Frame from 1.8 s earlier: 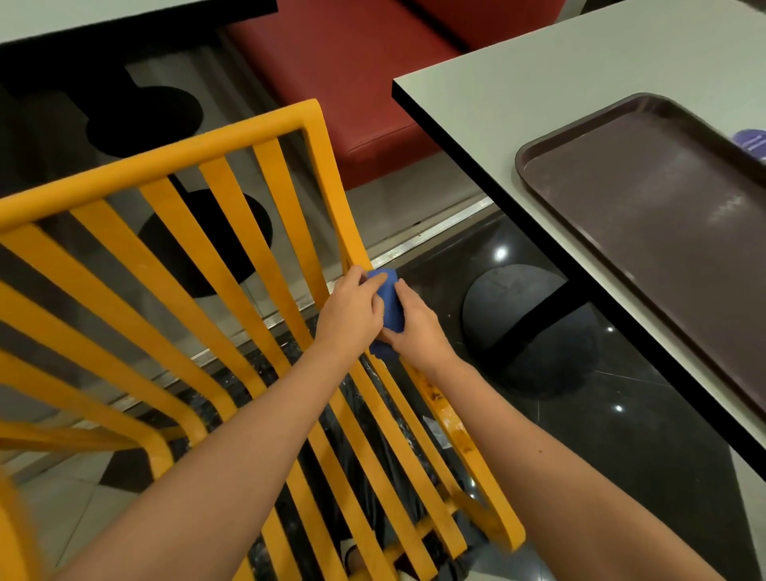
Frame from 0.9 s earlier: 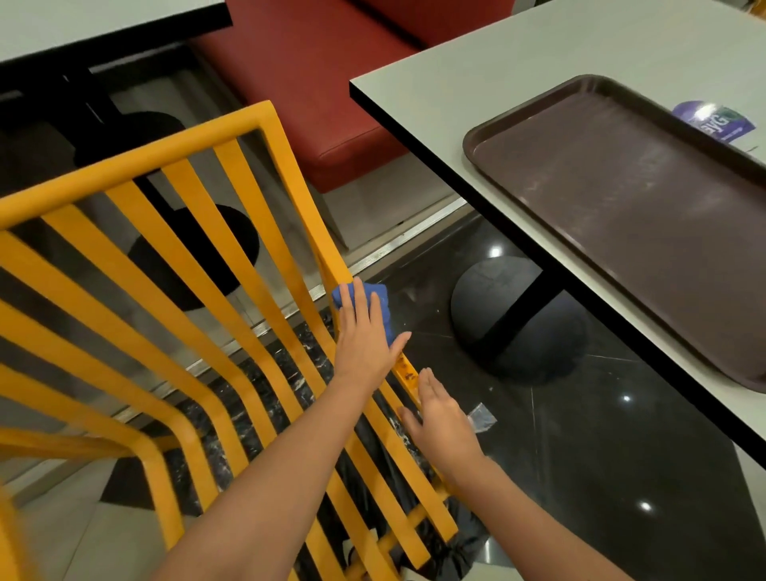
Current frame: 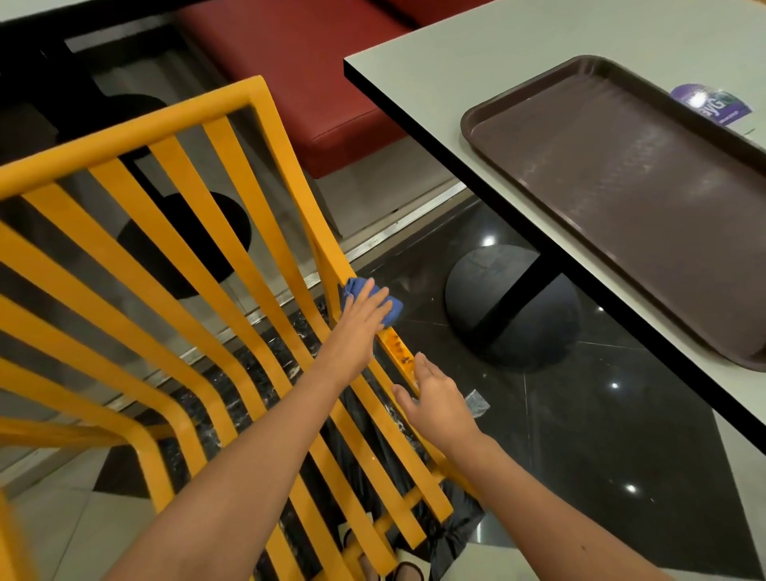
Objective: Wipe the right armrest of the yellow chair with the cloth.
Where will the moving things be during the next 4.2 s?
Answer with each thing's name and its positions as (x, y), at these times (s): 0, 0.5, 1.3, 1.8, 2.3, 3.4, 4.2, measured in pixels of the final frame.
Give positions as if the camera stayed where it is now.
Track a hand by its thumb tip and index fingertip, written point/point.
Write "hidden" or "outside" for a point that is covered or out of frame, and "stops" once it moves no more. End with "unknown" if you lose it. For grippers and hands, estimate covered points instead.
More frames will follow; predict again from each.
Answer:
blue cloth: (372, 302) (382, 313) (399, 336) (396, 331) (425, 369) (425, 368) (426, 419)
left hand: (371, 325)/(389, 292) (378, 334)/(397, 300) (395, 352)/(417, 324) (390, 349)/(411, 320) (409, 387)/(441, 357) (413, 390)/(441, 357) (429, 367)/(442, 346)
right hand: (392, 381)/(416, 345) (400, 390)/(426, 348) (421, 408)/(450, 362) (440, 424)/(464, 384) (448, 436)/(471, 402) (457, 446)/(476, 409) (436, 414)/(461, 383)

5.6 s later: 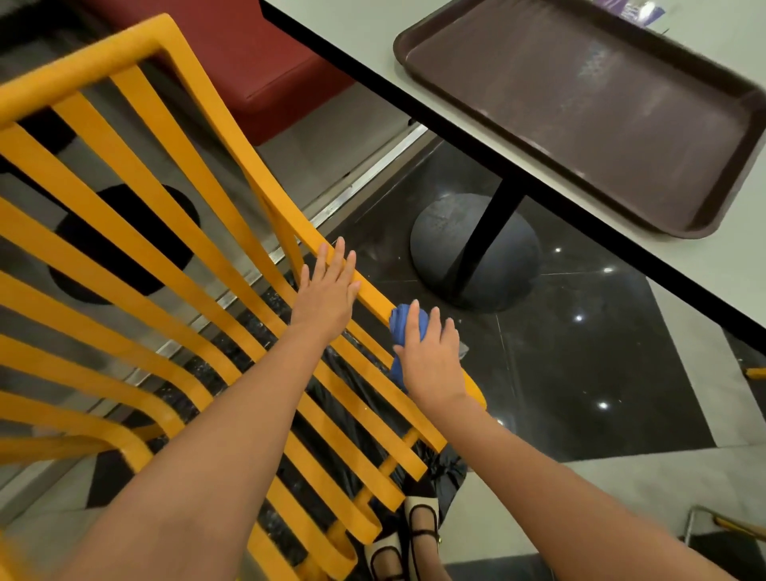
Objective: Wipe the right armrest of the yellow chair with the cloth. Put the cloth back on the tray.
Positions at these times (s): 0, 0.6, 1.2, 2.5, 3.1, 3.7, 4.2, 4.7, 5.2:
blue cloth: (408, 337) (376, 306) (344, 273) (384, 322) (399, 334) (382, 251) (504, 72) (609, 50) (578, 101)
left hand: (356, 279)/(351, 248) (301, 226)/(292, 198) (294, 218)/(285, 191) (371, 310)/(368, 328) (371, 315)/(370, 329) (337, 225)/(307, 213) (472, 38)/(443, 17) (603, 45)/(567, 16) (590, 82)/(551, 75)
right hand: (396, 343)/(418, 302) (369, 319)/(384, 271) (333, 283)/(350, 240) (388, 306)/(405, 304) (411, 308)/(412, 304) (396, 202)/(394, 188) (549, 24)/outside (652, 27)/outside (594, 84)/(578, 63)

